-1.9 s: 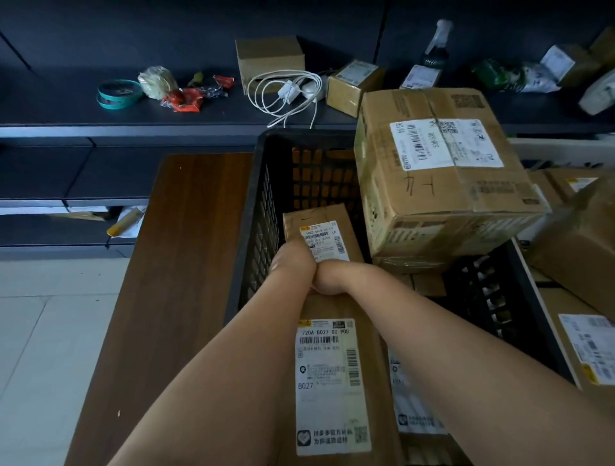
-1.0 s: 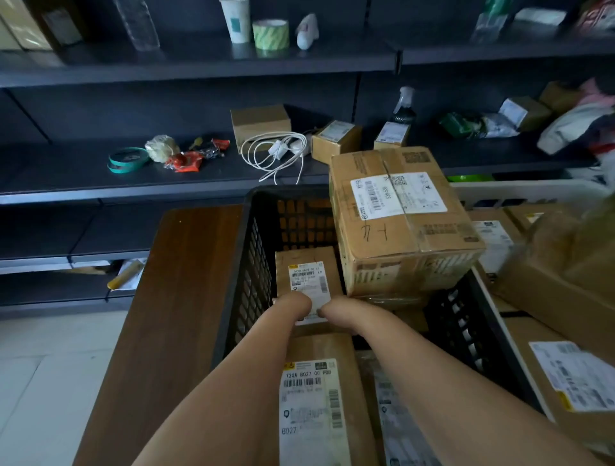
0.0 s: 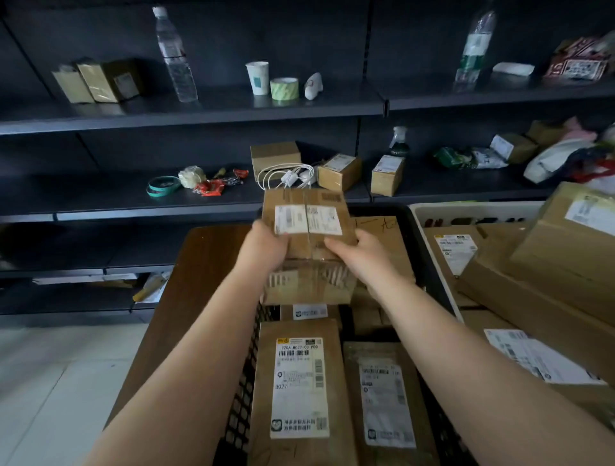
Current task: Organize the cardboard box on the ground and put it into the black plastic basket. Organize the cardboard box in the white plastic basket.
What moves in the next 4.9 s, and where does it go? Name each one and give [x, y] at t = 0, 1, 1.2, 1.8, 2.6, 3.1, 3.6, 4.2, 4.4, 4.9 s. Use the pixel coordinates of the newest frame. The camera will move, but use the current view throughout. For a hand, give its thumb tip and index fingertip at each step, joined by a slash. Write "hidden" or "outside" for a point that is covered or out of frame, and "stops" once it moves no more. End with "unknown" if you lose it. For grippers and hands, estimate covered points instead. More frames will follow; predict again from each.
worn taped cardboard box with split label: [307, 240] [306, 266] stops
cardboard box with yellow-taped label: [575, 235] [575, 235] [575, 235] [575, 235] [562, 245] [573, 231] [503, 198] [511, 196] stops
brown taped box with red-marked label: [538, 303] [538, 303] [538, 303] [538, 303] [537, 313] [575, 318] [499, 277] [507, 274] stops
wide cardboard box with white shipping label: [538, 360] [538, 360] [538, 360] [538, 360] [538, 360] [538, 360] [538, 360] [538, 360] [528, 361] [555, 396]
left hand: [285, 230]/[271, 225] [331, 461]/[319, 377] [317, 435]/[312, 400] [411, 368]/[407, 345] outside/[540, 297] [607, 240]/[540, 256] [501, 180]/[481, 208] [476, 268]/[462, 270] [520, 331]/[472, 310] [562, 403]/[502, 353]
right hand: [322, 238]/[332, 233] [314, 449]/[311, 364] [329, 439]/[322, 412] [453, 402]/[445, 361] outside outside [583, 199]/[532, 218] [559, 288]/[562, 255] [553, 326]/[540, 291] [599, 390]/[570, 346]

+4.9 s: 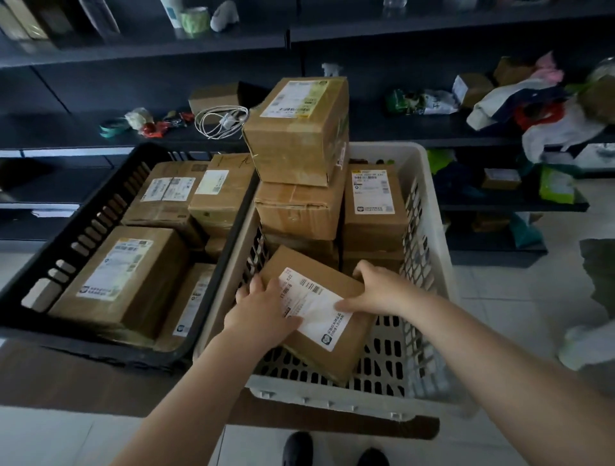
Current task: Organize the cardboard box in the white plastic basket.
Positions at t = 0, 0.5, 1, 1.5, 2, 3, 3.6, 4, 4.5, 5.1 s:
cardboard box with yellow-taped label: [298, 128] [298, 128] [298, 128] [298, 128] [298, 128] [297, 122] [241, 214] [269, 288] [286, 313] [277, 317]
brown taped box with red-marked label: [299, 205] [299, 205] [299, 205] [299, 205] [299, 205] [299, 205] [299, 205] [299, 205] [299, 205] [299, 181]
wide cardboard box with white shipping label: [312, 310] [310, 312] [332, 307] [359, 305] [386, 298] [370, 297] stops
flat cardboard box with white label: hidden hidden hidden [323, 366] [366, 364] [362, 357] [362, 357] hidden hidden hidden
left hand: [297, 312]/[275, 272] [248, 302]/[257, 296] [273, 295]/[314, 304] [311, 271]/[326, 287] [348, 262]/[355, 310] [278, 108]/[262, 107] [243, 224]/[228, 180] [269, 312]/[249, 260] [277, 349]/[277, 329] [273, 173]/[258, 169]
right hand: [332, 304]/[352, 274] [324, 270]/[329, 288] [357, 291]/[356, 301] [387, 268]/[375, 285] [351, 294]/[368, 257] [311, 106]/[320, 109] [271, 218]/[282, 177] [282, 305]/[299, 266] [301, 319]/[299, 316] [306, 176]/[330, 170]

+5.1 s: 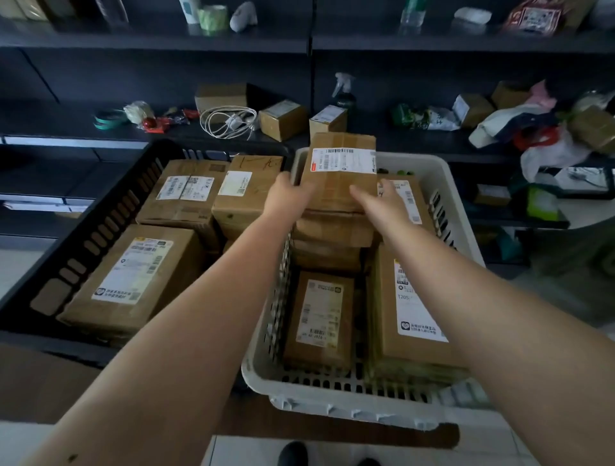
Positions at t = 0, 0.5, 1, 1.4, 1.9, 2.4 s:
brown taped box with red-marked label: [337, 187] [328, 213] [334, 309] stops
left hand: [317, 178]/[296, 173] [303, 226]/[280, 214] [315, 291]/[305, 292] [307, 327]/[287, 299] [352, 323]/[348, 277] [345, 298]/[330, 244]
right hand: [349, 183]/[367, 178] [344, 221]/[374, 196] [353, 298]/[353, 289] [336, 348]/[356, 293] [386, 290]/[414, 260] [364, 291]/[390, 270]

